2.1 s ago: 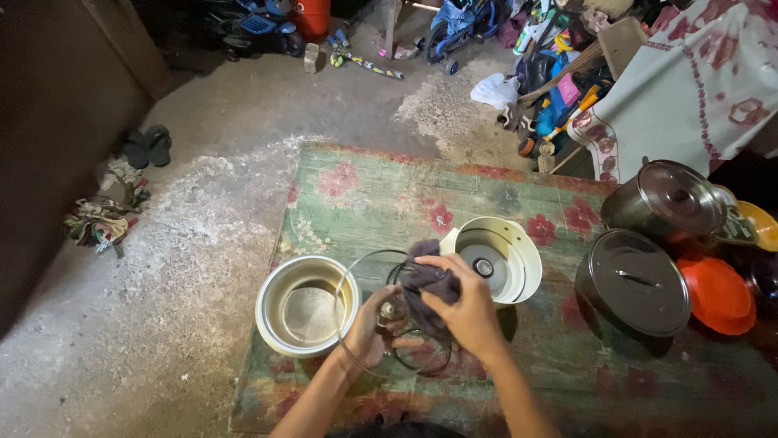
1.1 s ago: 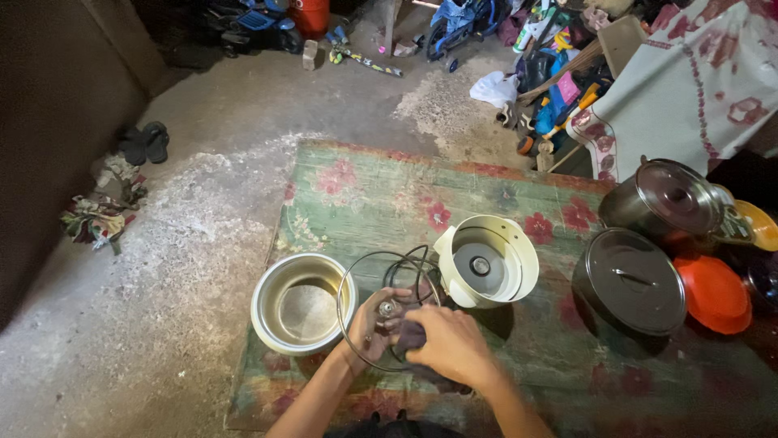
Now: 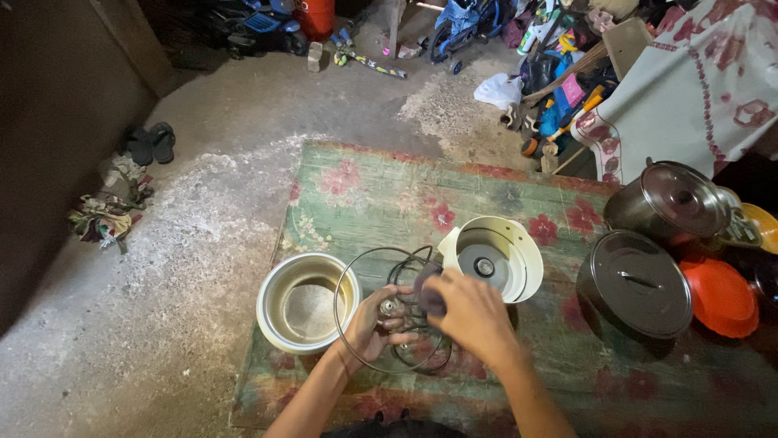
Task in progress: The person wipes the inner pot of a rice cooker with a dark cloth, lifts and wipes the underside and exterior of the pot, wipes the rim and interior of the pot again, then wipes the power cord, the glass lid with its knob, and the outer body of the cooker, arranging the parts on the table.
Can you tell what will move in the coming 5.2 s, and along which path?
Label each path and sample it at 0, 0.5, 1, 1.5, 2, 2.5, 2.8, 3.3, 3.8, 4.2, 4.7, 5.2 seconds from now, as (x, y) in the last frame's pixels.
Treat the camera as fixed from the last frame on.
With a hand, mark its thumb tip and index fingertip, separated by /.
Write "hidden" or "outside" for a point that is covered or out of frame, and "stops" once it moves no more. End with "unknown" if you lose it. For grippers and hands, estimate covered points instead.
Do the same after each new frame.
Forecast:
glass lid with cream knob: (389, 310) (386, 312) (395, 312) (390, 313) (391, 309) (386, 306) (386, 303) (392, 292) (419, 288) (402, 291) (411, 315) (417, 311)
dark cloth: (430, 290) (401, 284) (415, 305) (407, 332) (412, 293) (414, 337) (408, 330) (416, 322) (467, 318) (490, 307) (414, 284) (433, 272)
left hand: (391, 288)/(411, 293) (382, 287)/(403, 288) (393, 288)/(407, 290) (394, 296)/(408, 295) (387, 286)/(402, 291) (386, 286)/(400, 289) (387, 282)/(404, 284) (374, 278)/(397, 284) (357, 272)/(383, 277) (351, 271)/(371, 279) (388, 283)/(410, 290) (378, 284)/(397, 299)
right hand: (425, 320)/(425, 296) (396, 305)/(394, 280) (409, 291)/(412, 273) (405, 346)/(386, 323) (402, 312)/(408, 287) (406, 337)/(396, 317) (398, 345)/(398, 320) (398, 336)/(403, 310) (471, 298)/(461, 286) (473, 281)/(479, 275) (398, 303)/(400, 291) (425, 260)/(428, 255)

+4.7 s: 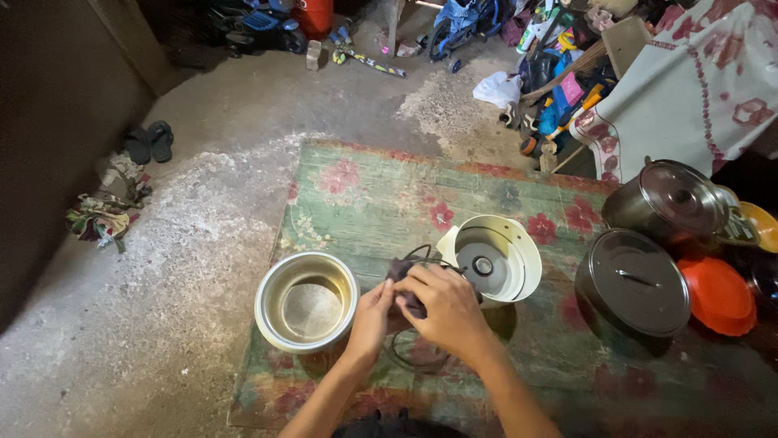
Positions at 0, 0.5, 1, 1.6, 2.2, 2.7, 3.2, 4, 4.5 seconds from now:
glass lid with cream knob: (411, 314) (416, 311) (410, 305) (393, 288) (409, 300) (401, 295) (392, 290) (396, 294) (417, 324)
dark cloth: (413, 283) (433, 272) (429, 269) (416, 320) (383, 308) (402, 327) (394, 328) (438, 310) (409, 281)
left hand: (387, 283)/(410, 289) (378, 284)/(397, 298) (367, 280)/(387, 294) (339, 279)/(360, 281) (359, 285)/(375, 289) (351, 286)/(371, 288) (334, 287)/(357, 288) (342, 286)/(366, 290) (385, 287)/(404, 298)
right hand: (398, 302)/(400, 290) (425, 259)/(428, 254) (422, 258)/(425, 254) (414, 304)/(419, 302) (378, 310)/(380, 300) (394, 328)/(396, 318) (388, 326)/(387, 316) (436, 286)/(438, 281) (397, 284)/(396, 274)

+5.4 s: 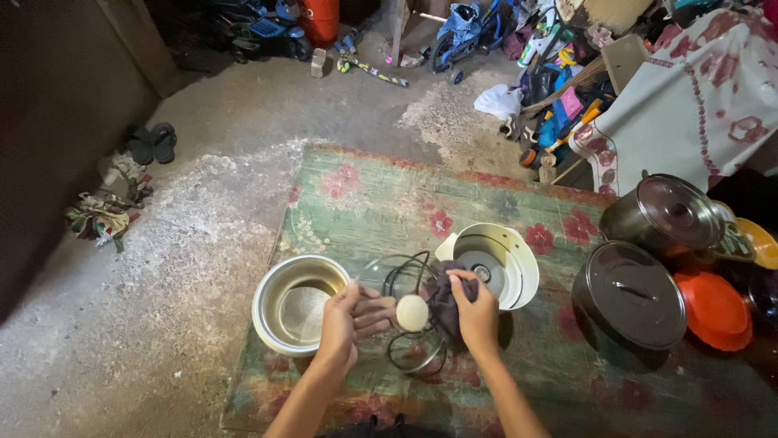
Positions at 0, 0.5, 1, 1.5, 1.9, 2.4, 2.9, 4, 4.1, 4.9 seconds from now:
glass lid with cream knob: (404, 305) (388, 301) (402, 326) (392, 335) (392, 295) (403, 299) (396, 293) (414, 300) (413, 299) (411, 290)
dark cloth: (450, 299) (435, 327) (454, 313) (444, 304) (438, 310) (405, 329) (451, 297) (433, 324) (432, 322) (436, 314)
left hand: (350, 280)/(372, 293) (329, 286)/(353, 292) (364, 269)/(378, 280) (373, 276)/(381, 290) (342, 271)/(356, 276) (353, 283)/(366, 285) (341, 278)/(356, 281) (353, 286)/(367, 290) (352, 287)/(369, 289) (383, 284)/(399, 286)
right hand: (452, 277)/(452, 273) (440, 305)/(444, 289) (455, 304)/(440, 287) (435, 294)/(433, 278) (425, 314)/(442, 297) (389, 349)/(398, 319) (446, 286)/(461, 276) (467, 308)/(436, 298) (454, 306)/(443, 298) (410, 321)/(423, 308)

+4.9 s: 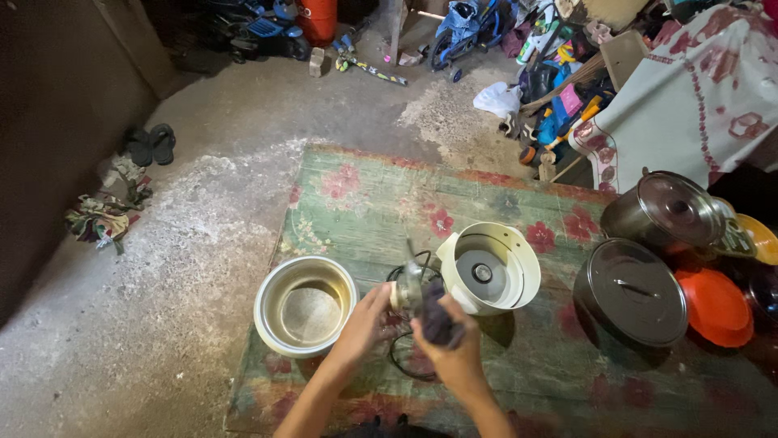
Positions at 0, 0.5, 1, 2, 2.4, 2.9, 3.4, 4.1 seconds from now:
glass lid with cream knob: (412, 292) (398, 297) (403, 296) (403, 302) (388, 300) (400, 306) (402, 313) (388, 300)
dark cloth: (438, 316) (403, 335) (405, 280) (417, 274) (419, 326) (416, 271) (414, 288) (425, 326)
left hand: (384, 286)/(400, 288) (367, 283)/(391, 290) (373, 301)/(395, 286) (365, 283)/(399, 279) (342, 285)/(377, 283) (356, 287)/(393, 286) (362, 286)/(395, 292) (339, 280)/(380, 286)
right hand: (411, 323)/(424, 310) (400, 371)/(401, 339) (425, 309)/(400, 286) (425, 308)/(412, 264) (425, 348)/(412, 322) (397, 306)/(409, 259) (405, 295)/(404, 273) (432, 346)/(416, 319)

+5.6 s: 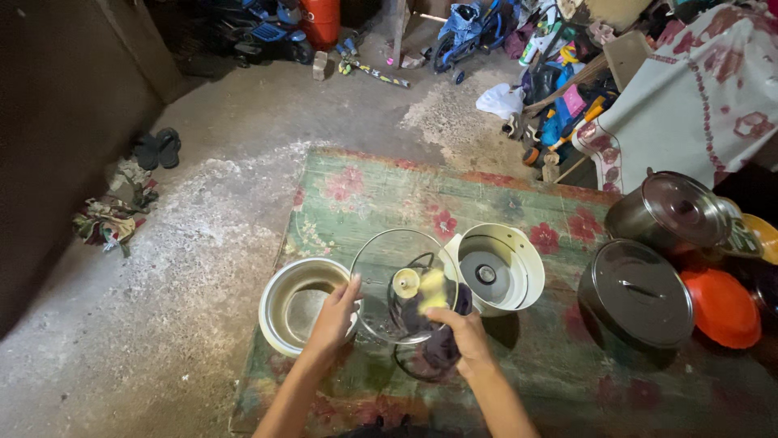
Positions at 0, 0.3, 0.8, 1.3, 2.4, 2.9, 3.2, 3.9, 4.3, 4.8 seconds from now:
glass lid with cream knob: (405, 286) (400, 290) (393, 300) (395, 291) (413, 324) (398, 306) (407, 303) (409, 302) (402, 304) (404, 309)
dark cloth: (442, 328) (435, 293) (416, 310) (411, 307) (425, 272) (445, 320) (433, 335) (428, 340) (446, 328) (445, 320)
left hand: (354, 277)/(357, 282) (357, 273)/(369, 279) (356, 292)/(368, 282) (370, 298)/(379, 282) (379, 309)/(400, 307) (360, 293)/(375, 284) (380, 303)/(389, 290) (380, 302)/(393, 292) (364, 303)/(382, 292) (344, 295)/(368, 290)
right hand: (431, 311)/(437, 298) (427, 315)/(435, 298) (406, 357)/(407, 304) (402, 317)/(404, 299) (423, 288)/(415, 275) (442, 305)/(444, 299) (426, 317)/(434, 318) (422, 336)/(422, 320) (446, 319)/(448, 317) (464, 300)/(443, 297)

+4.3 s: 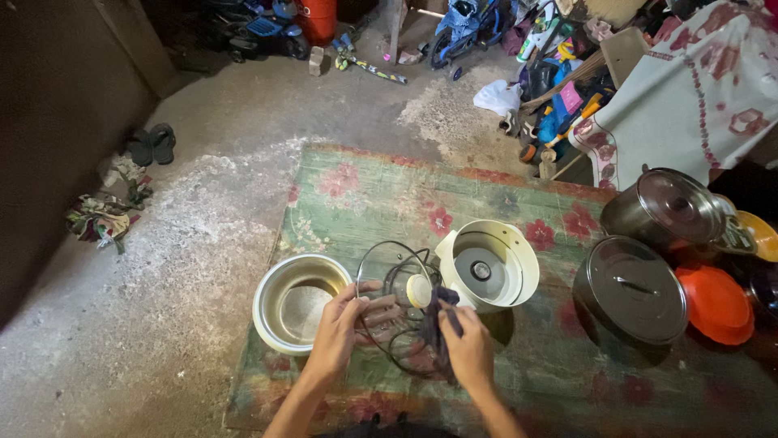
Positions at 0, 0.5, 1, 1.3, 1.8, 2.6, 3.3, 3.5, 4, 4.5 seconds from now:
glass lid with cream knob: (399, 299) (401, 304) (394, 307) (391, 308) (412, 322) (404, 314) (398, 329) (398, 321) (380, 307) (392, 318)
dark cloth: (442, 324) (441, 316) (432, 323) (431, 331) (424, 328) (427, 338) (401, 302) (406, 290) (416, 346) (403, 309)
left hand: (361, 299)/(379, 287) (341, 290)/(365, 285) (359, 291)/(347, 283) (388, 308)/(375, 294) (410, 318)/(398, 308) (386, 291)/(389, 307) (386, 304)/(400, 318) (381, 286)/(389, 313) (364, 281)/(376, 303) (376, 291)/(393, 291)
right hand: (443, 314)/(445, 313) (461, 295)/(440, 293) (428, 314)/(434, 289) (420, 323)/(425, 300) (446, 313)/(422, 313) (418, 316)/(410, 304) (388, 306)/(393, 283) (397, 293)/(402, 277) (393, 335)/(393, 325) (389, 306)/(391, 289)

